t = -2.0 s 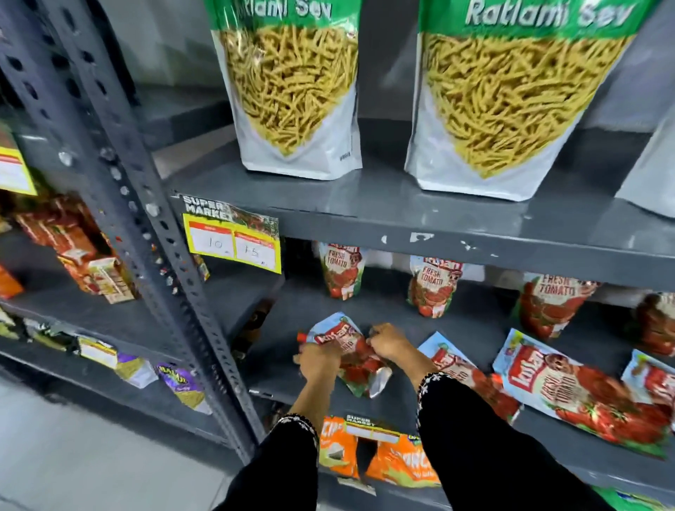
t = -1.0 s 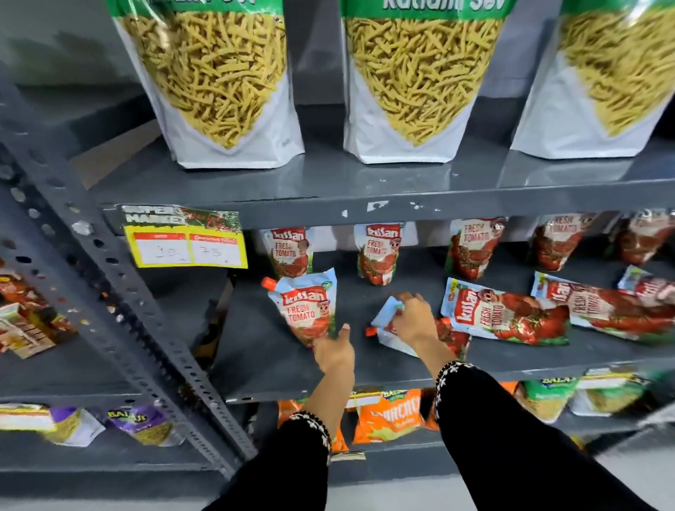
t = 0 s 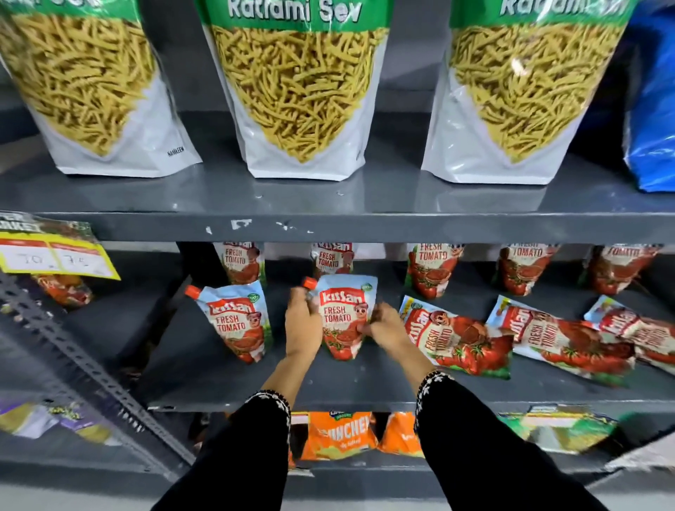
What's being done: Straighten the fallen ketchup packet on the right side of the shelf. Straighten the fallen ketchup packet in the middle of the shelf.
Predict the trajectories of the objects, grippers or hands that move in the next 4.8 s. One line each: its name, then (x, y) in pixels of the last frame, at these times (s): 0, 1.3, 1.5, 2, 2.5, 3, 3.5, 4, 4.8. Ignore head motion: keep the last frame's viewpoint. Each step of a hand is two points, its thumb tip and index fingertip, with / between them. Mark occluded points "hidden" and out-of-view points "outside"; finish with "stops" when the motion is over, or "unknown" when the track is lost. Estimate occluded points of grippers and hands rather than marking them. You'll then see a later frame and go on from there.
large Kissan ketchup pouch: (457, 338) (455, 338) (459, 319) (467, 309) (464, 314) stops
large Kissan ketchup pouch: (562, 340) (562, 340) (562, 340) (553, 340) (532, 340) (547, 325) (561, 308) (572, 307) (572, 307)
large Kissan ketchup pouch: (638, 331) (638, 331) (638, 331) (638, 331) (638, 331) (638, 331) (638, 331) (627, 345) (645, 310)
left hand: (311, 297)/(313, 302) (435, 349)/(426, 347) (430, 317)/(421, 317) (461, 327)/(444, 339) (533, 337)/(511, 350) (535, 332)/(519, 338) (547, 313)/(525, 323) (639, 335)/(619, 350) (669, 316)/(652, 310)
right hand: (362, 333)/(361, 316) (477, 325)/(475, 333) (497, 327)/(477, 318) (524, 324)/(513, 314) (587, 325)/(587, 328) (595, 333)/(596, 337) (593, 335)/(585, 323) outside outside

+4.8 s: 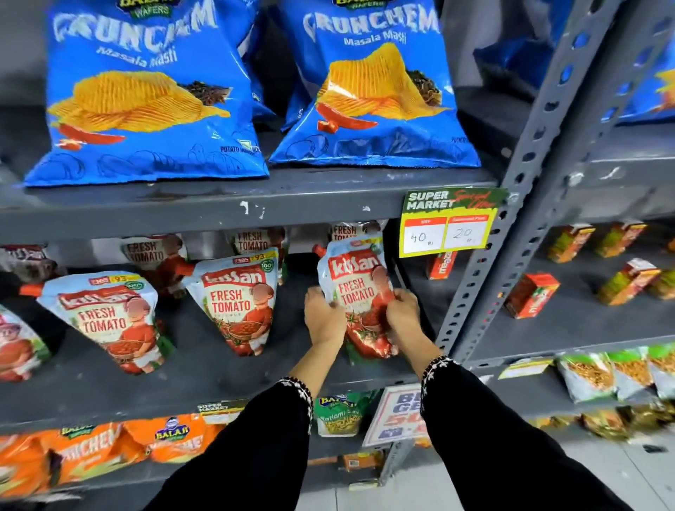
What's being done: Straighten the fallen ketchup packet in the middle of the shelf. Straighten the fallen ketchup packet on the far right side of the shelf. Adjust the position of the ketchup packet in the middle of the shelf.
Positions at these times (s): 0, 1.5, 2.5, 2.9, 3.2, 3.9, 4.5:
large Kissan ketchup pouch: (237, 301) (237, 301) (239, 301) (249, 299) (261, 299) (260, 297) (259, 303)
large Kissan ketchup pouch: (359, 295) (377, 293) (388, 294) stops
left hand: (331, 302)/(327, 297) (357, 301)/(362, 310) (204, 306)/(224, 312) (222, 306)/(245, 312) (234, 305)/(253, 313) (159, 324)/(179, 335) (48, 320)/(104, 327)
right hand: (385, 303)/(375, 298) (374, 317)/(391, 303) (246, 312)/(282, 315) (253, 308)/(264, 308) (267, 308)/(277, 308) (238, 332)/(275, 330) (116, 352)/(131, 333)

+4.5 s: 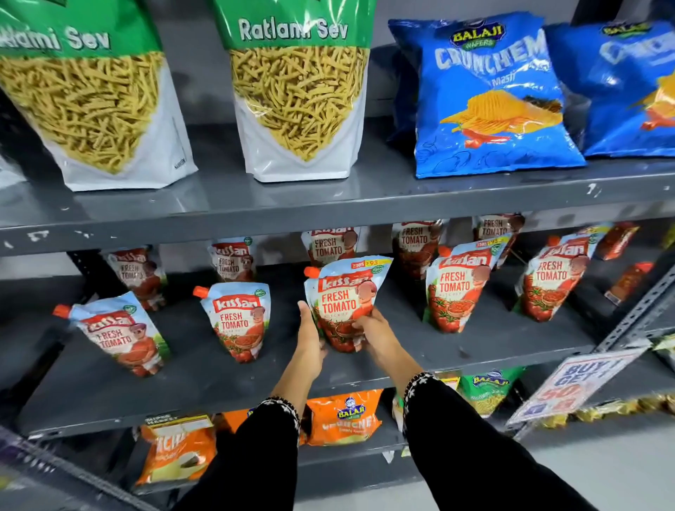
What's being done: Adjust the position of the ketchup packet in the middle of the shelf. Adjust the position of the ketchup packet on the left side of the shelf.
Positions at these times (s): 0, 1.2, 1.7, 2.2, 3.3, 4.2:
small Kissan ketchup pouch: (119, 335) (119, 335) (119, 335) (119, 335) (141, 331) (130, 332)
small Kissan ketchup pouch: (238, 319) (238, 319) (238, 319) (226, 320) (220, 321) (209, 324)
large Kissan ketchup pouch: (346, 301) (357, 292) stops
left hand: (305, 301)/(328, 310) (278, 319)/(283, 335) (175, 313)/(202, 326) (180, 314)/(216, 317) (139, 342)/(162, 351) (38, 331)/(93, 333)
right hand: (353, 329)/(351, 314) (350, 329)/(363, 324) (257, 348)/(277, 323) (243, 355)/(258, 320) (222, 359)/(234, 355) (102, 353)/(119, 336)

